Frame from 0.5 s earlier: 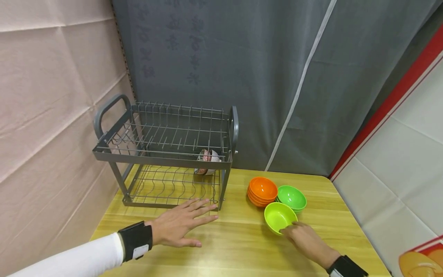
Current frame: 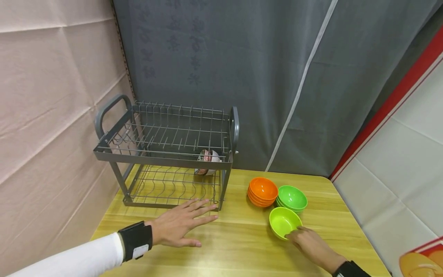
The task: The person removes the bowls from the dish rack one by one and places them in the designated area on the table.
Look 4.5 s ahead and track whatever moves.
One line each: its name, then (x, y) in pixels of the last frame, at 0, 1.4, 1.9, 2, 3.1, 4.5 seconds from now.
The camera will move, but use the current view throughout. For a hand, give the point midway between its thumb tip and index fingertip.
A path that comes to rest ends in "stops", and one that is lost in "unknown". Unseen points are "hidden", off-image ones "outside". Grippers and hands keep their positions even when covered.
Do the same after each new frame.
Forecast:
left hand: (211, 233) (212, 233) (211, 232) (211, 232) (205, 228) (194, 193)
right hand: (294, 245) (289, 242) (279, 229) (276, 226) (238, 224) (218, 229)

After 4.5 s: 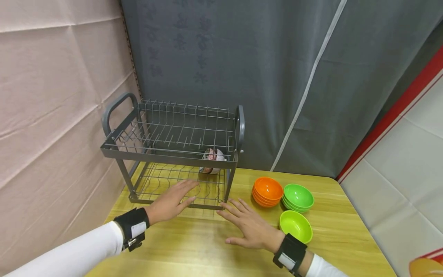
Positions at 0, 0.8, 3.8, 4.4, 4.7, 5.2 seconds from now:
pink bowl with black-and-white floral interior: (208, 160) (208, 160) (203, 157) (202, 165) (202, 172) (208, 181)
left hand: (198, 191) (195, 160) (200, 156) (194, 164) (196, 167) (203, 181)

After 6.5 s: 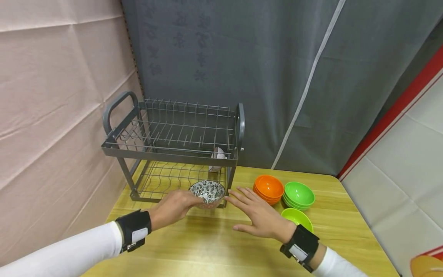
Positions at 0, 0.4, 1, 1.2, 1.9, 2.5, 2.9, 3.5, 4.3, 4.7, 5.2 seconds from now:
pink bowl with black-and-white floral interior: (207, 194) (207, 199) (211, 205) (212, 205) (215, 208) (217, 211) (219, 212) (229, 215) (248, 213) (255, 213) (260, 216)
left hand: (200, 207) (199, 214) (201, 219) (203, 221) (208, 228) (211, 227) (211, 228) (214, 230) (221, 229) stops
right hand: (230, 213) (221, 217) (220, 225) (223, 226) (227, 228) (228, 231) (231, 231) (242, 235) (258, 235) (265, 234) (271, 236)

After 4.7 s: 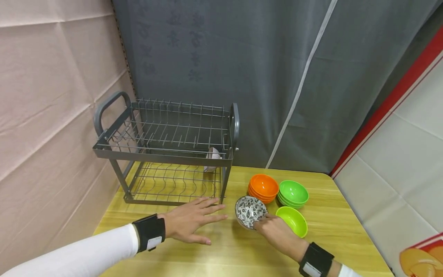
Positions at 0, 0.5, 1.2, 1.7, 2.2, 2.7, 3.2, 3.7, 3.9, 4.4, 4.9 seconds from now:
left hand: (221, 232) (220, 232) (219, 233) (219, 233) (218, 231) (213, 228) (207, 226) (202, 224) (200, 222) (202, 198) (205, 168)
right hand: (261, 233) (267, 234) (269, 234) (259, 233) (251, 226) (240, 227) (229, 229) (220, 228) stops

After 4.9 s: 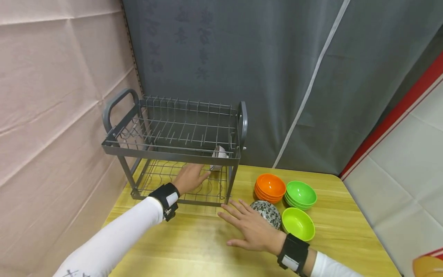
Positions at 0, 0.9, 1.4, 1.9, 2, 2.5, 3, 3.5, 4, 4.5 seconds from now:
white bowl with purple stripes: (219, 158) (220, 157) (220, 157) (220, 157) (219, 157) (217, 160) (212, 159) (209, 167) (212, 177) (211, 184)
left hand: (212, 167) (222, 161) (219, 163) (214, 157) (214, 157) (212, 157) (210, 157) (206, 160) (208, 177) (209, 192)

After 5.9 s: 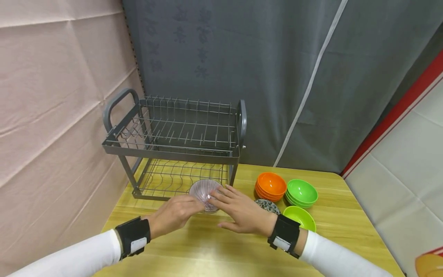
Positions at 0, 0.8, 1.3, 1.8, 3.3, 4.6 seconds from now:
white bowl with purple stripes: (206, 195) (209, 198) (211, 199) (218, 203) (254, 207) hidden
left hand: (202, 212) (202, 216) (207, 220) (208, 222) (222, 229) unknown
right hand: (214, 214) (219, 216) (222, 217) (229, 221) (264, 228) unknown

